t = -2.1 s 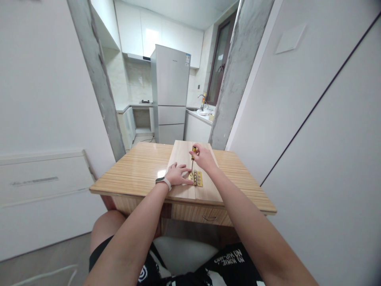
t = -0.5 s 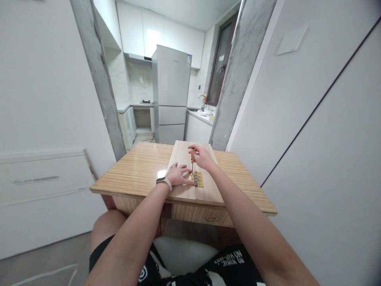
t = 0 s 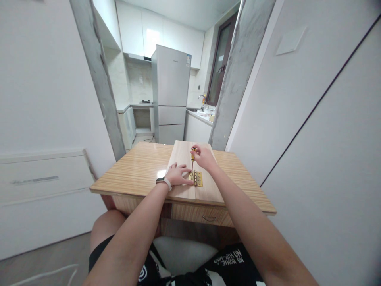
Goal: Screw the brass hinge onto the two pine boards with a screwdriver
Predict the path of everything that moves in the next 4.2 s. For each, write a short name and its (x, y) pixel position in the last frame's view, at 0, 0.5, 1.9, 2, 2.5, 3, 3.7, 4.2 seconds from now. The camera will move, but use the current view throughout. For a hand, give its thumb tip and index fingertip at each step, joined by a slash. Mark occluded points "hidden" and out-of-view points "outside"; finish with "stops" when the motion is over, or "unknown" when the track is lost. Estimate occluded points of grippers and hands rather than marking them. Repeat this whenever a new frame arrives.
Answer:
left hand: (193, 184)/(191, 171) (194, 184)/(191, 171) (194, 184)/(191, 170) (194, 184)/(191, 171) (192, 177)/(188, 164) (195, 156)/(198, 147) (197, 153)/(198, 151) (197, 150)/(199, 150)
right hand: (191, 152)/(191, 151) (191, 152)/(190, 150) (193, 153)/(188, 151) (193, 153)/(189, 151) (191, 153)/(190, 150) (192, 153)/(190, 151) (205, 172)/(205, 173) (205, 173)/(206, 174)

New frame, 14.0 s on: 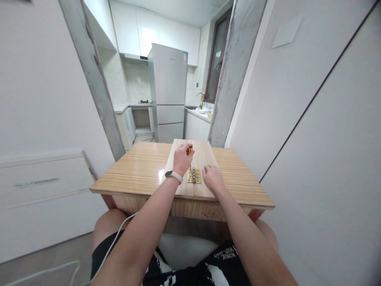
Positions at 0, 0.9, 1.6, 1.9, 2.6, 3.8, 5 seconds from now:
yellow and black screwdriver: (190, 154) (191, 154) (192, 156) (192, 156) (192, 159) (217, 166) (220, 164)
left hand: (193, 151)/(194, 147) (195, 152)/(194, 150) (195, 153)/(195, 149) (195, 153)/(195, 149) (194, 155)/(191, 152) (173, 168)/(174, 170) (198, 168)/(202, 168)
right hand: (204, 170)/(204, 171) (204, 170)/(205, 171) (204, 170)/(205, 171) (204, 170)/(205, 171) (199, 164)/(199, 157) (213, 165)/(213, 163) (216, 164)/(218, 161)

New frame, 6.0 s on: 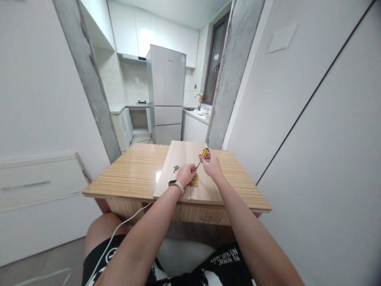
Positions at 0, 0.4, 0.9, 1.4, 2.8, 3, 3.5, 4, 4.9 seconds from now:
left hand: (194, 172)/(198, 171) (194, 172)/(197, 172) (194, 172)/(197, 171) (194, 172)/(197, 172) (180, 176)/(177, 164) stops
right hand: (200, 157)/(202, 152) (200, 158)/(200, 145) (197, 151)/(197, 146) (198, 149)/(194, 144) (200, 143)/(199, 146) (203, 141)/(198, 146) (201, 141)/(197, 146) (197, 143)/(197, 146) (196, 143)/(196, 147)

